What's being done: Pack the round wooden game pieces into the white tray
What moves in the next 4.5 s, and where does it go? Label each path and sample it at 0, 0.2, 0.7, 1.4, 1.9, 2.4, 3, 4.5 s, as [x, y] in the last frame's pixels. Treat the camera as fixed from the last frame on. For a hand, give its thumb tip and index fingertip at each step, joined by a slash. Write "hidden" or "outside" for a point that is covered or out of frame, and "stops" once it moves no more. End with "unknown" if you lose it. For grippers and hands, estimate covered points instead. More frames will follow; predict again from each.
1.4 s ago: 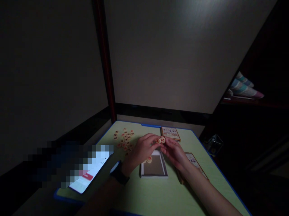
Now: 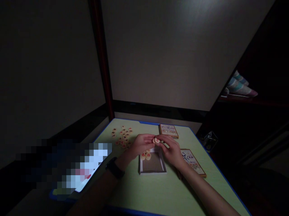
round wooden game piece: [156, 141] [157, 140] [155, 139] [155, 143] [155, 144] [157, 142] [150, 150] [144, 161]
left hand: [157, 147]/[156, 138] [157, 144]/[157, 137] [156, 141]/[155, 135] [157, 145]/[155, 140] [156, 143]/[154, 140] [156, 143]/[155, 140] [150, 135]/[150, 137] [145, 135]/[147, 138]
right hand: [158, 143]/[155, 139] [159, 142]/[155, 138] [159, 141]/[157, 135] [157, 145]/[153, 141] [157, 145]/[153, 142] [157, 144]/[155, 140] [151, 153]/[146, 148] [144, 167]/[141, 160]

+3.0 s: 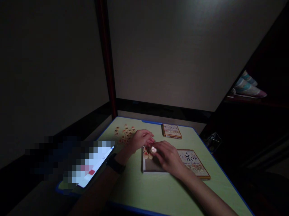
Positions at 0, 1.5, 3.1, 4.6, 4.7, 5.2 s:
round wooden game piece: [154, 149] [141, 160] [148, 167] stops
left hand: [153, 134]/[153, 137] [148, 134]/[150, 137] [113, 133]/[116, 130] [118, 134]/[123, 134] stops
right hand: [154, 152]/[150, 147] [146, 165]/[144, 159] [158, 149]/[157, 150] [152, 156]/[146, 151] [152, 157]/[144, 151] [149, 157]/[144, 154]

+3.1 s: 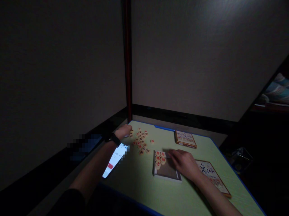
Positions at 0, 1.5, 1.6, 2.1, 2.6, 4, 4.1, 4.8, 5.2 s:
round wooden game piece: hidden hidden hidden hidden hidden [163, 160] [163, 161] [157, 155] [158, 155]
left hand: [129, 135]/[131, 133] [133, 137]/[136, 137] [132, 137]/[137, 137] [132, 137]/[137, 137] [133, 134]/[139, 134] [164, 166]/[160, 163] [164, 166]/[161, 164] [157, 161]/[158, 157] [157, 161]/[159, 156]
right hand: [170, 155]/[169, 156] [164, 161]/[158, 155] [164, 162]/[157, 155] [161, 162]/[157, 158] [161, 161]/[158, 158] [170, 156]/[169, 157] [170, 155]/[169, 157] [167, 158]/[162, 155] [163, 162]/[164, 158]

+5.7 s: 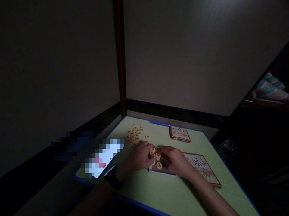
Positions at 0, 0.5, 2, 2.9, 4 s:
round wooden game piece: [153, 151] [153, 152] [152, 155] [153, 160] [153, 160]
left hand: [150, 157]/[154, 152] [151, 158]/[155, 152] [154, 160]/[157, 151] [147, 149]/[152, 142] [127, 128]/[126, 130]
right hand: [163, 159]/[158, 156] [164, 159]/[159, 158] [161, 165]/[157, 163] [153, 164]/[152, 161] [169, 146]/[166, 140]

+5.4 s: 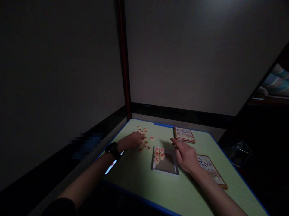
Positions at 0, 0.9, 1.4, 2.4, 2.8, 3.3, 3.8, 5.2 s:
left hand: [139, 143]/[143, 141] [132, 135]/[137, 135] [131, 135]/[137, 135] [135, 141]/[137, 142] [136, 141]/[137, 144] [142, 141]/[143, 144] [142, 141]/[142, 143] [166, 144]/[167, 143]
right hand: [177, 149]/[169, 140] [176, 148]/[169, 143] [176, 148]/[170, 143] [176, 148]/[169, 143] [175, 149]/[169, 145] [176, 149]/[170, 146] [175, 149]/[169, 147] [168, 149]/[163, 142]

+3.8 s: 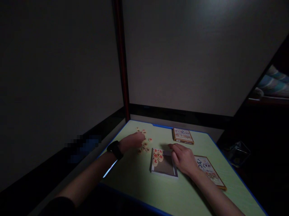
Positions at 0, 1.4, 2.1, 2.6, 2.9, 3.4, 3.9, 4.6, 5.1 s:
round wooden game piece: hidden [164, 147] [164, 148] [165, 148] [165, 148] [160, 163] [160, 164] hidden hidden
round wooden game piece: hidden hidden hidden hidden hidden hidden [165, 157] [160, 162] [161, 163]
left hand: [141, 143]/[141, 145] [164, 146]/[166, 144] [165, 142]/[165, 146] [167, 147]/[168, 145] [164, 142]/[164, 141] [153, 139]/[151, 142] [153, 139]/[151, 143] [146, 133]/[146, 137] [134, 138]/[137, 138]
right hand: [174, 150]/[168, 148] [166, 150]/[162, 144] [166, 151]/[163, 145] [166, 150]/[164, 146] [165, 151]/[164, 148] [163, 167]/[157, 163] [165, 162]/[164, 159] [163, 167]/[158, 157] [166, 151]/[163, 147]

